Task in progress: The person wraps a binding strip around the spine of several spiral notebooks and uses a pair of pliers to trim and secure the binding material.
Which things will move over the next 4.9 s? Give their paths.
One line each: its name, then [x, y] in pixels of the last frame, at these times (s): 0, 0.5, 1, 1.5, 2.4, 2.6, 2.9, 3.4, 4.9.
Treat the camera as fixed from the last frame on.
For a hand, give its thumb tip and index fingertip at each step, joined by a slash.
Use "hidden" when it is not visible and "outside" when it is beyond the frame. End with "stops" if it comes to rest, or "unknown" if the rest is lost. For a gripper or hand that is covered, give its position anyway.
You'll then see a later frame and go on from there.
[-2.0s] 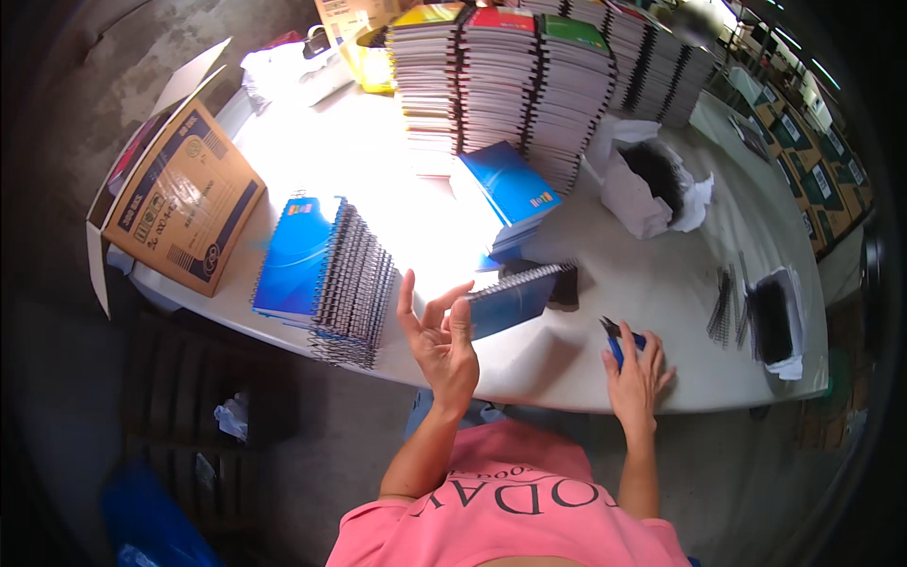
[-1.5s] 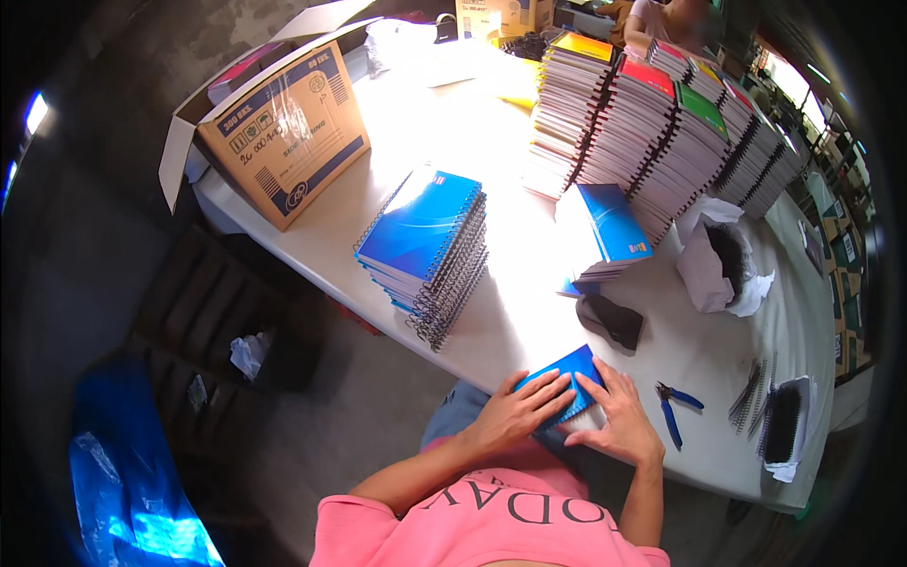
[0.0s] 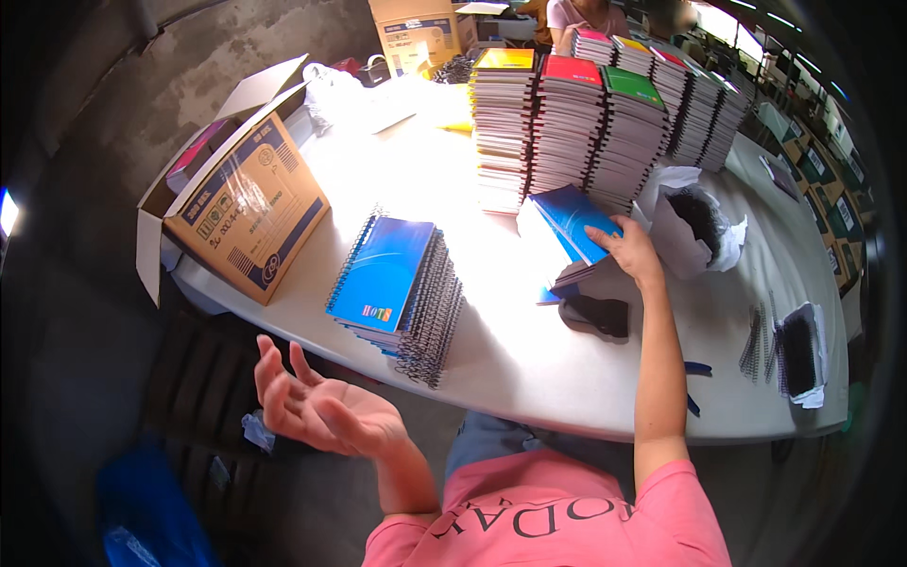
blue-handled pliers: [694, 377] [694, 377] [694, 377] [694, 377] [694, 377] [694, 377] [694, 377] [694, 377] [676, 377]
black rubber pad: [595, 316] [595, 316] [595, 316] [595, 316] [595, 316] [589, 314] [648, 301] [654, 358] [596, 302]
blue notebook: [578, 224] [563, 316] [551, 368] [557, 358] [561, 353] [567, 355] [566, 360] [563, 359] [587, 349]
spiral binding coil: hidden hidden [752, 314] [638, 358] [627, 369] [644, 379] [643, 380] [635, 381] [600, 334]
left hand: [312, 404]/[275, 371] [545, 326]/[544, 308] [586, 378]/[566, 345] [596, 373]/[572, 345] [596, 372]/[576, 345] [604, 369]/[579, 341] [600, 372]/[574, 349] [592, 375]/[574, 351] [563, 333]/[557, 325]
right hand: [586, 236]/[608, 218] [624, 338]/[652, 301] [761, 318]/[761, 303] [630, 360]/[628, 346] [617, 367]/[608, 361] [609, 329]/[602, 305] [639, 313]/[633, 306] [631, 357]/[627, 351] [675, 403]/[695, 361]

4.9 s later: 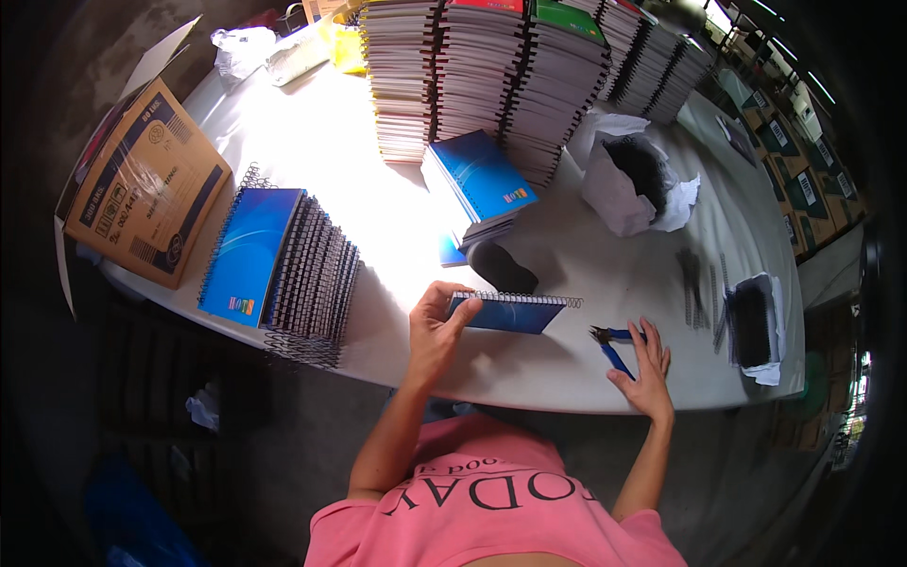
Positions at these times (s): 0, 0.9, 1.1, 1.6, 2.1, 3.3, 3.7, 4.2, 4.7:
blue-handled pliers: [612, 343] [537, 391] [586, 346] [618, 345] stops
blue notebook: [506, 313] [531, 313] [503, 305] [415, 298] [247, 248] stops
blue notebook: [482, 176] [482, 176] [482, 176] [482, 176] [482, 176] [479, 170] [472, 313] [463, 333] [460, 337]
spiral binding coil: [519, 299] [548, 305] [518, 295] [394, 266] hidden hidden hidden hidden hidden
spiral binding coil: hidden hidden hidden hidden hidden hidden hidden [691, 301] [555, 338]
left hand: [475, 299]/[468, 290] [507, 333]/[518, 315] [485, 311]/[471, 283] [306, 367]/[275, 321] [197, 317]/[205, 271] [422, 279]/[375, 230] [449, 314]/[458, 307] [513, 343]/[479, 323] [508, 348]/[481, 326]
right hand: [613, 369]/[634, 325] [559, 397]/[526, 372] [576, 369]/[596, 330] [481, 294]/[495, 220] [210, 229]/[176, 225] [515, 183]/[529, 170] [667, 272]/[690, 256] [698, 270]/[704, 260] [560, 333]/[549, 306]

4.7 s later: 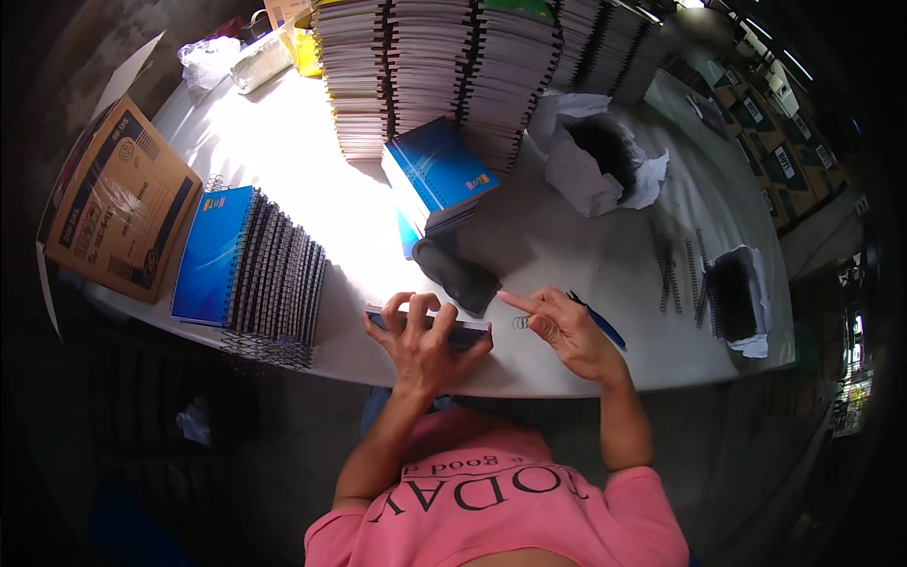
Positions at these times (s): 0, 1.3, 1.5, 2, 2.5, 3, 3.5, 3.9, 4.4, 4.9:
blue-handled pliers: [598, 320] [598, 320] [598, 320] [598, 320] [598, 320] [598, 320] [583, 323] [500, 339] [482, 338] [593, 335]
black rubber pad: [456, 276] [459, 262] [550, 293] [490, 354] [472, 314] [452, 305] [546, 253] stops
blue notebook: [432, 329] [447, 336] [448, 336] [448, 338] [453, 335] [466, 336] [465, 307] [458, 290] [462, 283] [452, 294]
spiral binding coil: [527, 323] [537, 350] [536, 349] [542, 356] [510, 349] [484, 338] [480, 286] [475, 275] [469, 270] [456, 263]
left hand: [482, 337]/[452, 317] [486, 349]/[454, 331] [486, 349]/[455, 332] [478, 346]/[448, 330] [473, 337]/[421, 298] [476, 341]/[411, 300] [435, 301]/[387, 264] [448, 304]/[367, 263] [441, 298]/[363, 264] [366, 323]/[320, 289]
right hand: [532, 317]/[519, 292] [472, 281]/[466, 250] [520, 310]/[508, 288] [506, 324]/[491, 313] [493, 317]/[477, 304] [470, 303]/[452, 290] [570, 341]/[588, 306] [487, 362]/[488, 325] [494, 346]/[481, 324] [487, 306]/[507, 240]

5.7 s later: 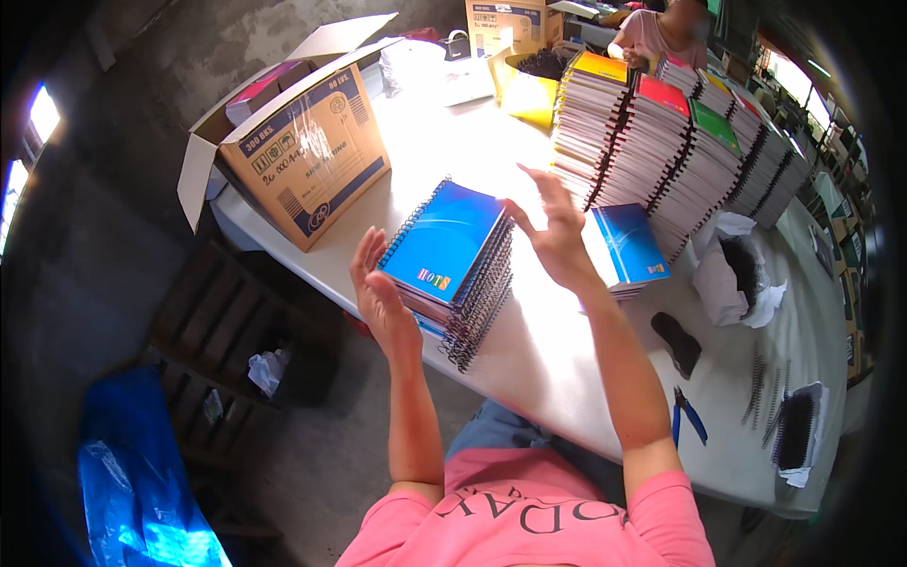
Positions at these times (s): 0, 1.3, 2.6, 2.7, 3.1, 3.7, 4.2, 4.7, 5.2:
black rubber pad: [676, 343] [676, 343] [676, 343] [676, 343] [676, 343] [676, 343] [676, 343] [651, 410] [637, 408]
blue notebook: [629, 242] [566, 370] [572, 369] [572, 368] [583, 372] [588, 374] [591, 375] [590, 386] [588, 393]
spiral binding coil: hidden hidden [653, 383] [648, 385] [644, 399] [654, 398] [656, 409] [666, 422] [651, 425]
left hand: [372, 269]/[373, 236] [601, 397]/[593, 370] [617, 391]/[601, 368] [617, 392]/[600, 369] [621, 395]/[600, 363] [617, 388]/[605, 358] [623, 396]/[611, 361] [617, 400]/[600, 375] [611, 406]/[598, 380]
right hand: [513, 205]/[530, 171] [773, 388]/[790, 360] [642, 395]/[645, 375] [640, 395]/[644, 375] [640, 394]/[636, 378] [653, 384]/[641, 371] [658, 373]/[655, 353] [660, 393]/[655, 379] [648, 389]/[645, 380]

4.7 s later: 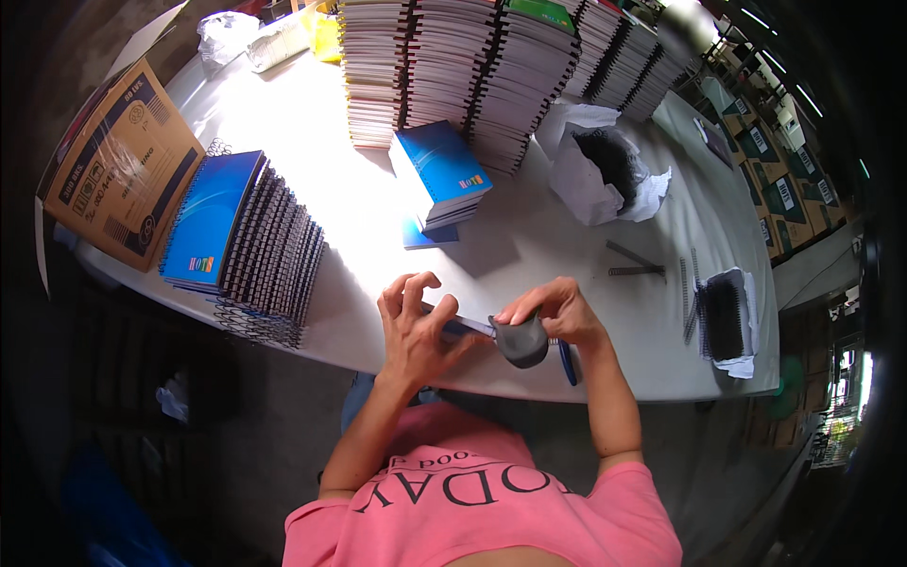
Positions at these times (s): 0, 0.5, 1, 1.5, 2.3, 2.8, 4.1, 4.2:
blue-handled pliers: [568, 361] [568, 361] [568, 361] [568, 361] [567, 333] [497, 323] [590, 337] [590, 337]
black rubber pad: [520, 340] [499, 343] [486, 288] [503, 282] [552, 266] stops
blue notebook: [453, 323] [452, 331] [459, 323] [472, 335] [475, 319] [451, 296] [276, 166] [272, 140]
spiral binding coil: [550, 347] [531, 354] [497, 332] [495, 334] [489, 301] [480, 284] [218, 153] [217, 137]
left hand: [482, 335]/[451, 312] [477, 342]/[449, 318] [474, 333]/[427, 289] [478, 345]/[423, 297] [444, 298]/[398, 249] [447, 309]/[438, 282] [142, 308]/[105, 284] [148, 295]/[119, 273]
right hand: [531, 317]/[519, 303] [512, 316]/[504, 307] [496, 304]/[483, 288] [499, 293]/[494, 284] [563, 359]/[586, 325] [484, 349]/[489, 307] [334, 119]/[345, 69] [335, 85]/[342, 40]

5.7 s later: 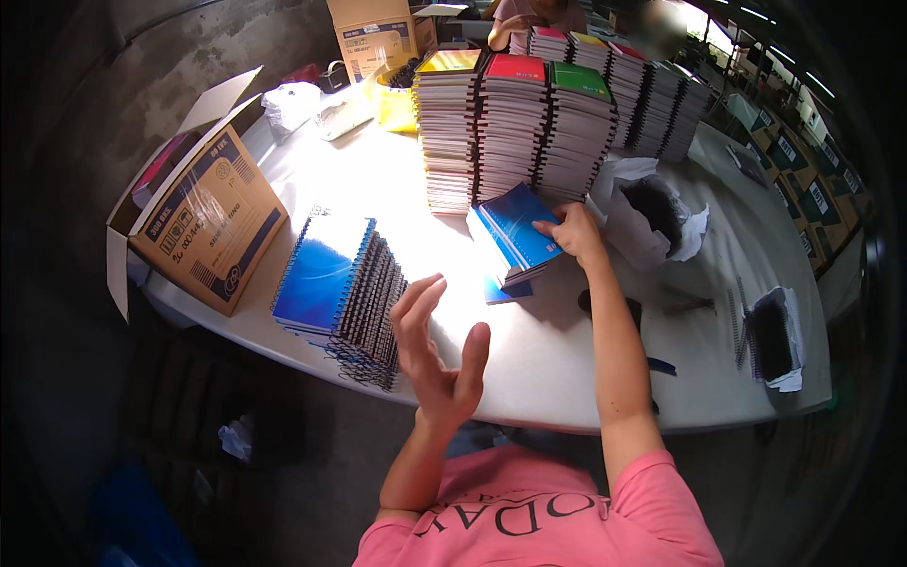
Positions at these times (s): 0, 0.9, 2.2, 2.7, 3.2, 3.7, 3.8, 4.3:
black rubber pad: [609, 308] [609, 308] [609, 308] [609, 308] [609, 308] [601, 308] [602, 304] [584, 372]
blue notebook: [522, 227] [541, 342] [512, 360] [510, 352] [519, 347] [538, 350] stops
spiral binding coil: [687, 306] [679, 310] [570, 330] [575, 359] [574, 355] [601, 361] [602, 368] [616, 384]
left hand: [486, 327]/[437, 283] [509, 348]/[539, 324] [546, 369]/[514, 353] [551, 365]/[521, 345] [559, 365]/[528, 333] [559, 366]/[527, 342] [560, 368]/[524, 350] [555, 372]/[523, 350]
right hand: [535, 225]/[551, 221] [689, 320]/[684, 303] [560, 345]/[565, 314] [564, 371]/[549, 355] [566, 356]/[560, 317] [615, 322]/[604, 297] [626, 312]/[612, 291] [583, 355]/[572, 352]

